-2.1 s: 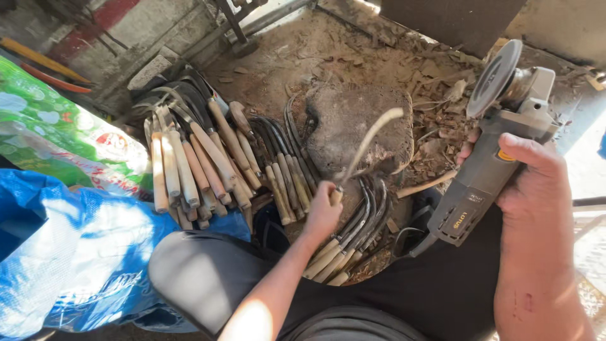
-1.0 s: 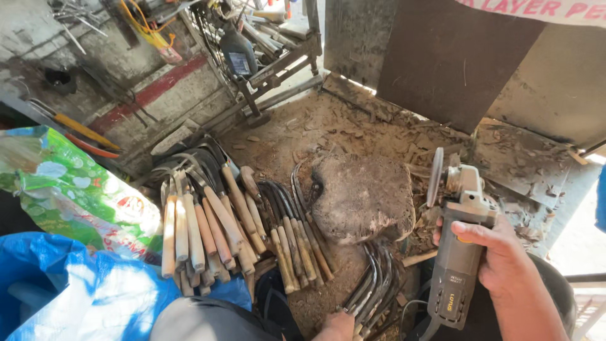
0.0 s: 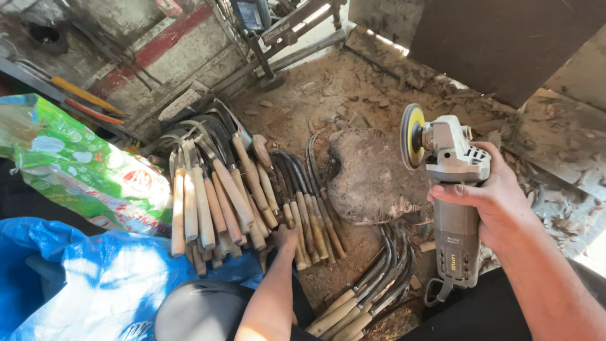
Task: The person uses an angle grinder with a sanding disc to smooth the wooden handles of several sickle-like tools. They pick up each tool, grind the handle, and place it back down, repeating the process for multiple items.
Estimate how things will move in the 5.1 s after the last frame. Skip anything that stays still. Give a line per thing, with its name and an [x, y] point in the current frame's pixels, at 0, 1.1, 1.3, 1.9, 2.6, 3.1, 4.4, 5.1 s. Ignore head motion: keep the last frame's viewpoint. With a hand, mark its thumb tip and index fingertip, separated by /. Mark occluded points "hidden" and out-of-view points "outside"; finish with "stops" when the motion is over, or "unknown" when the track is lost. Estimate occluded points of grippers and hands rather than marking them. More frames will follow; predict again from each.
gray angle grinder with yellow sanding disc: [454, 194] [472, 207] [474, 208] [467, 209] [460, 213] [459, 214] [429, 206] [470, 193]
sickle with wooden handle: [287, 204] [289, 93] [285, 97] [282, 117] [268, 129] [290, 132] [315, 146] [298, 142]
left hand: [299, 224]/[289, 225] [314, 168]/[315, 130] [296, 175]/[307, 130] [284, 169]/[306, 134] [286, 165]/[283, 124] [324, 158]/[315, 141] [311, 160]/[335, 155] [346, 169]/[328, 146]
right hand: [438, 193]/[457, 146] [457, 202]/[478, 155] [457, 203]/[474, 158] [458, 206]/[474, 162] [444, 212]/[464, 163] [442, 214]/[462, 167] [407, 227]/[440, 176] [437, 201]/[482, 159]

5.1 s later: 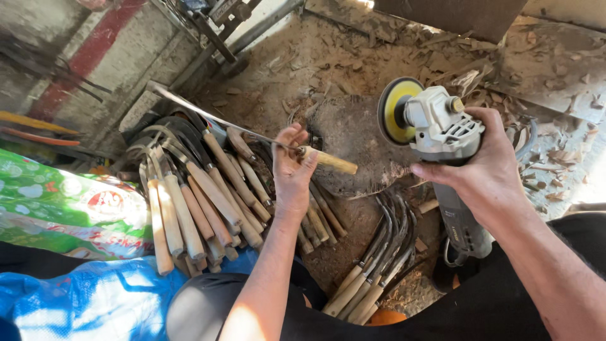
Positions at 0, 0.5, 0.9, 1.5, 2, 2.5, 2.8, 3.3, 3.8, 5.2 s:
gray angle grinder with yellow sanding disc: [447, 156] [459, 124] [451, 138] [433, 150] [394, 155] [376, 168] [401, 150] [400, 142] [395, 133] [381, 159]
sickle with wooden handle: [260, 136] [265, 27] [258, 64] [196, 102] [133, 149] [136, 209] [155, 196] [153, 209] [141, 212] [209, 91]
left hand: [317, 155]/[294, 134] [301, 111]/[289, 103] [254, 132]/[263, 119] [289, 179]/[274, 149] [271, 175]/[246, 151] [270, 182]/[240, 157] [275, 179]/[254, 157] [267, 178]/[251, 161] [256, 182]/[239, 167] [260, 171]/[251, 143]
right hand: [413, 171]/[455, 117] [419, 154]/[461, 75] [405, 176]/[448, 71] [407, 181]/[431, 107] [378, 199]/[389, 120] [362, 220]/[361, 125] [378, 195]/[401, 117] [371, 180]/[400, 109] [367, 171]/[396, 103] [368, 205]/[385, 124]

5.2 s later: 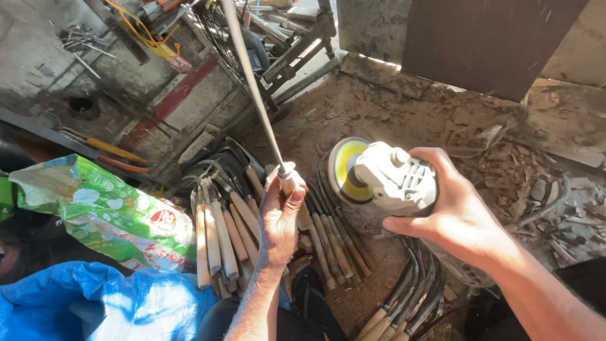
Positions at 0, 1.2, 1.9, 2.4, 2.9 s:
gray angle grinder with yellow sanding disc: [402, 188] [401, 195] [390, 198] [402, 191] [405, 190]
sickle with wooden handle: [267, 128] [390, 157] [328, 131] [338, 141] [340, 136]
left hand: [299, 193]/[294, 170] [305, 191]/[310, 177] [323, 194]/[315, 174] [323, 195]/[326, 176] [316, 193]/[325, 176]
right hand: [390, 226]/[406, 160] [407, 227]/[396, 164] [382, 236]/[390, 165] [401, 229]/[395, 164] [395, 225]/[399, 165]

